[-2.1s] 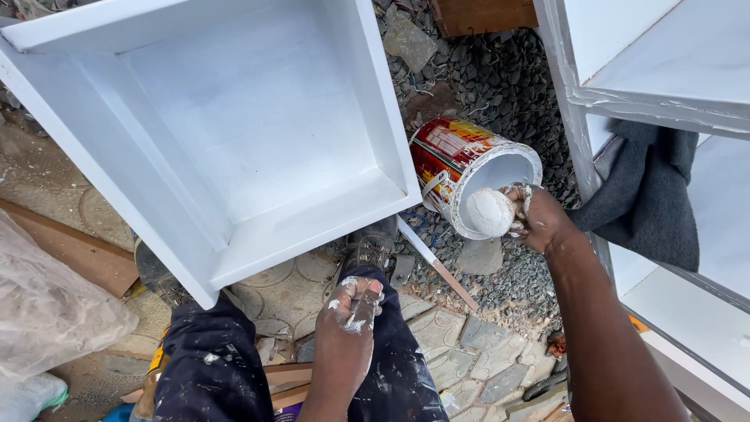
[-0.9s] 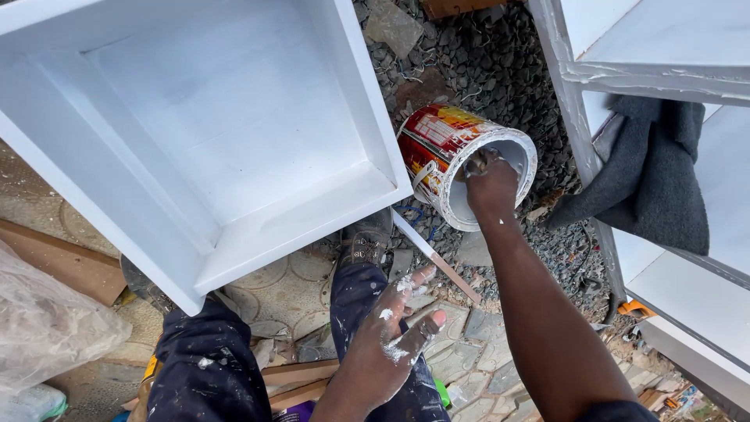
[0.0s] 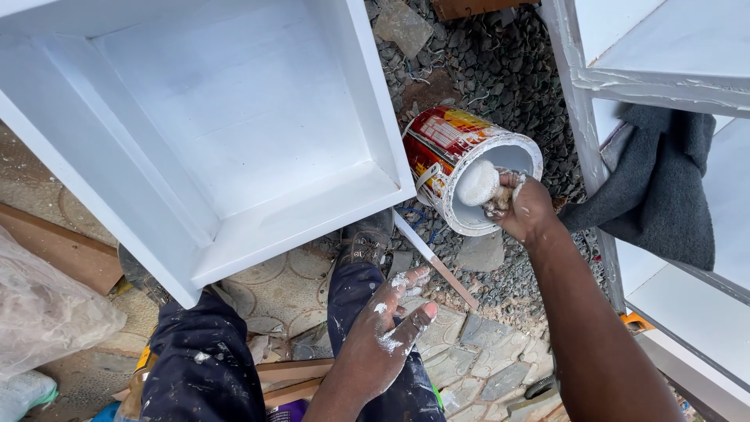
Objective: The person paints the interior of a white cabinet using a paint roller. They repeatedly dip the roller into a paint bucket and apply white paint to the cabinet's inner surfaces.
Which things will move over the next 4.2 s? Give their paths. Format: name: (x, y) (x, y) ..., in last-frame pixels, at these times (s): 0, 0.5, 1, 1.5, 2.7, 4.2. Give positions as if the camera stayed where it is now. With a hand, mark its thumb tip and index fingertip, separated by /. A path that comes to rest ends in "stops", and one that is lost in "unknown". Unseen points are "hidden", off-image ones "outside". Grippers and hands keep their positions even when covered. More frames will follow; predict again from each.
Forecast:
small white paint roller: (480, 184) (481, 213) (429, 205) (334, 155) hidden hidden
left hand: (430, 304)/(426, 268) (409, 295)/(410, 260) (310, 261)/(319, 257) (275, 263)/(283, 247) (281, 248)/(277, 258) (88, 232)/(91, 217)
right hand: (512, 179)/(502, 180) (486, 193)/(478, 196) (454, 196)/(439, 180) (344, 148)/(344, 142) (369, 182)/(374, 184) (308, 236)/(294, 232)

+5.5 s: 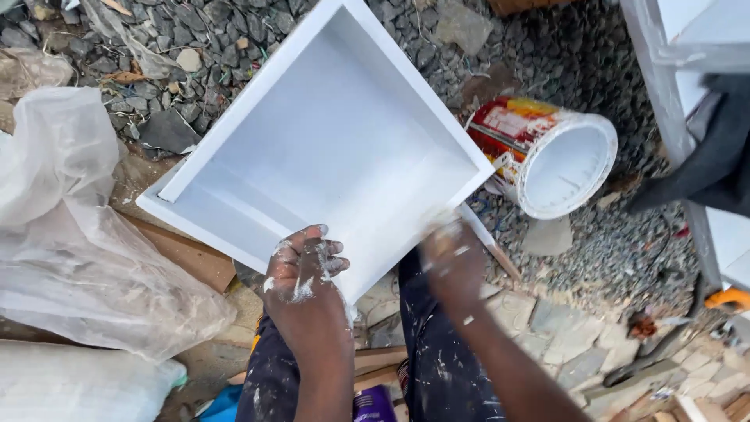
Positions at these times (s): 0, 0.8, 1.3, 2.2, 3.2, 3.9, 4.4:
small white paint roller: (441, 232) (485, 182) (415, 225) (548, 196) (551, 164) (534, 185) (321, 181)
left hand: (312, 240)/(323, 235) (369, 256)/(380, 257) (328, 257)/(337, 254) (334, 254)/(352, 256) (444, 261)/(457, 269) (432, 303)/(389, 304) (212, 171)/(210, 147)
right hand: (432, 234)/(440, 228) (502, 192)/(491, 175) (410, 256)/(412, 242) (563, 201)/(570, 182) (586, 168)/(570, 158) (548, 167)/(544, 166) (341, 184)/(328, 165)

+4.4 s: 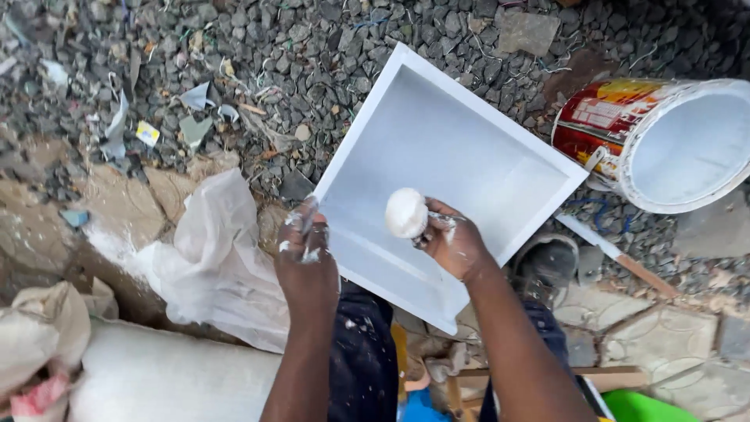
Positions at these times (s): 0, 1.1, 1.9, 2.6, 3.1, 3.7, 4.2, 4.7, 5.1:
small white paint roller: (407, 213) (337, 199) (348, 179) (393, 102) (360, 157) (320, 222) (327, 218) (328, 219) (329, 236)
left hand: (318, 224)/(317, 206) (319, 174)/(310, 179) (331, 162)/(329, 162) (316, 196)/(328, 171) (317, 185)/(323, 179) (320, 179)/(311, 170) (332, 168)/(328, 187) (299, 264)/(295, 253) (289, 249)/(300, 250)
right hand: (424, 214)/(412, 198) (356, 193)/(343, 192) (353, 170)/(350, 166) (407, 104)/(402, 89) (375, 149)/(362, 157) (341, 204)/(326, 213) (343, 215)/(327, 223) (344, 225)/(328, 217) (344, 241)/(345, 239)

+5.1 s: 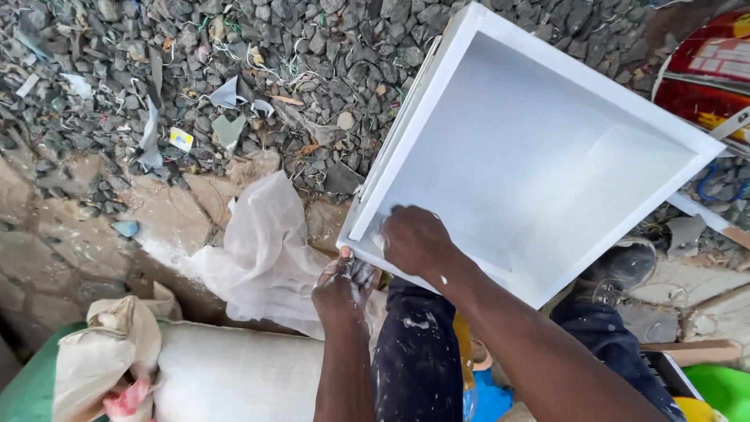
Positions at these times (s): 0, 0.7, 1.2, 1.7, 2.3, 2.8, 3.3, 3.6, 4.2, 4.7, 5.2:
small white paint roller: (382, 236) (451, 277) (416, 254) (513, 350) outside outside outside outside outside (609, 239) (446, 271)
white wooden cabinet drawer: (521, 162) (521, 162) (521, 162) (521, 162) (521, 162) (521, 162) (521, 162) (521, 162) (521, 162) (521, 162) (499, 188)
left hand: (340, 254)/(350, 252) (385, 272)/(419, 279) (395, 271)/(420, 285) (419, 288)/(435, 289) outside/(727, 285) (740, 294)/(690, 277) (687, 292)/(661, 302) (693, 288)/(652, 278) (574, 295)/(563, 275) (447, 286)/(431, 289) (434, 278)/(419, 269)
right hand: (399, 240)/(399, 237) (462, 277)/(466, 288) (429, 245)/(424, 250) (518, 324)/(511, 321) outside outside outside outside outside (618, 231)/(594, 201) (457, 252)/(451, 265)

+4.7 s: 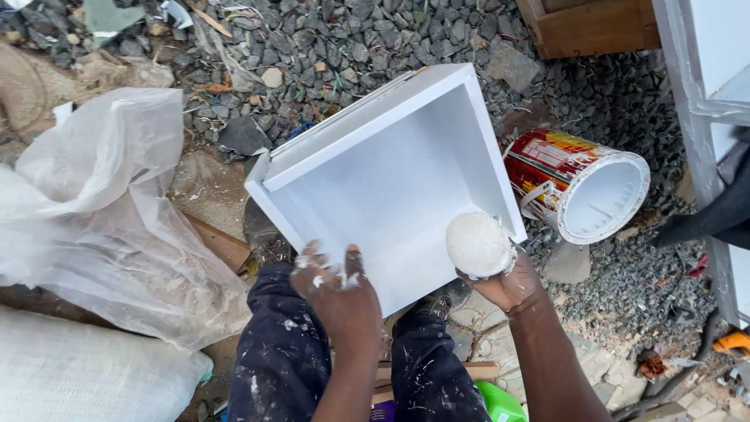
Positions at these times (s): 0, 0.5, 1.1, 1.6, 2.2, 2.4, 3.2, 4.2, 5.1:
small white paint roller: (478, 244) (357, 238) (425, 213) (443, 184) (499, 132) (461, 131) (612, 187) (581, 203) (590, 212)
white wooden cabinet drawer: (389, 193) (405, 192) (398, 189) (406, 98) (375, 102) stops
left hand: (355, 251)/(334, 256) (326, 258)/(309, 249) (330, 261)/(320, 257) (299, 113)/(270, 112) (434, 253)/(414, 244) (451, 244)/(447, 240) (619, 223)/(583, 215) (602, 218)/(576, 211) (536, 233)/(521, 225)
right hand: (489, 235)/(472, 216) (372, 222)/(365, 232) (443, 214)/(433, 207) (471, 189)/(466, 183) (512, 116)/(509, 111) (482, 105)/(466, 114) (620, 190)/(618, 182) (602, 201)/(587, 196) (596, 196)/(595, 198)

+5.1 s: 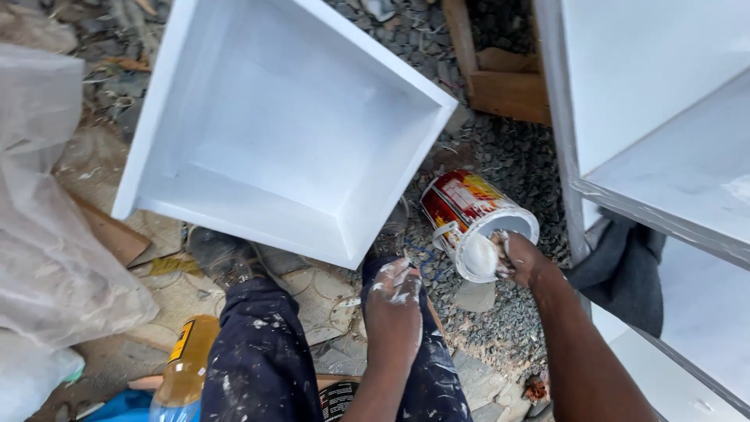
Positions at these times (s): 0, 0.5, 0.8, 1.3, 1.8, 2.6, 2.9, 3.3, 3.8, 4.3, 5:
small white paint roller: (482, 254) (353, 212) hidden hidden hidden hidden hidden hidden hidden (379, 223) (366, 255)
left hand: (414, 275)/(408, 263) (376, 274)/(372, 271) (365, 267)/(371, 258) (334, 252)/(347, 243) (320, 241)/(332, 235) (258, 257)/(268, 242) (251, 255)/(261, 237) (268, 245)/(277, 228) (281, 241)/(290, 225) (303, 250)/(314, 233) (327, 240)/(327, 225)
right hand: (489, 241)/(487, 242) (347, 204)/(349, 197) (347, 181)/(354, 181) (340, 196)/(350, 201) (344, 193)/(349, 200) (371, 149)/(379, 149) (351, 216)/(356, 219) (363, 189)/(365, 193) (364, 218)/(362, 224) (388, 229)/(388, 221) (383, 227)/(386, 214)

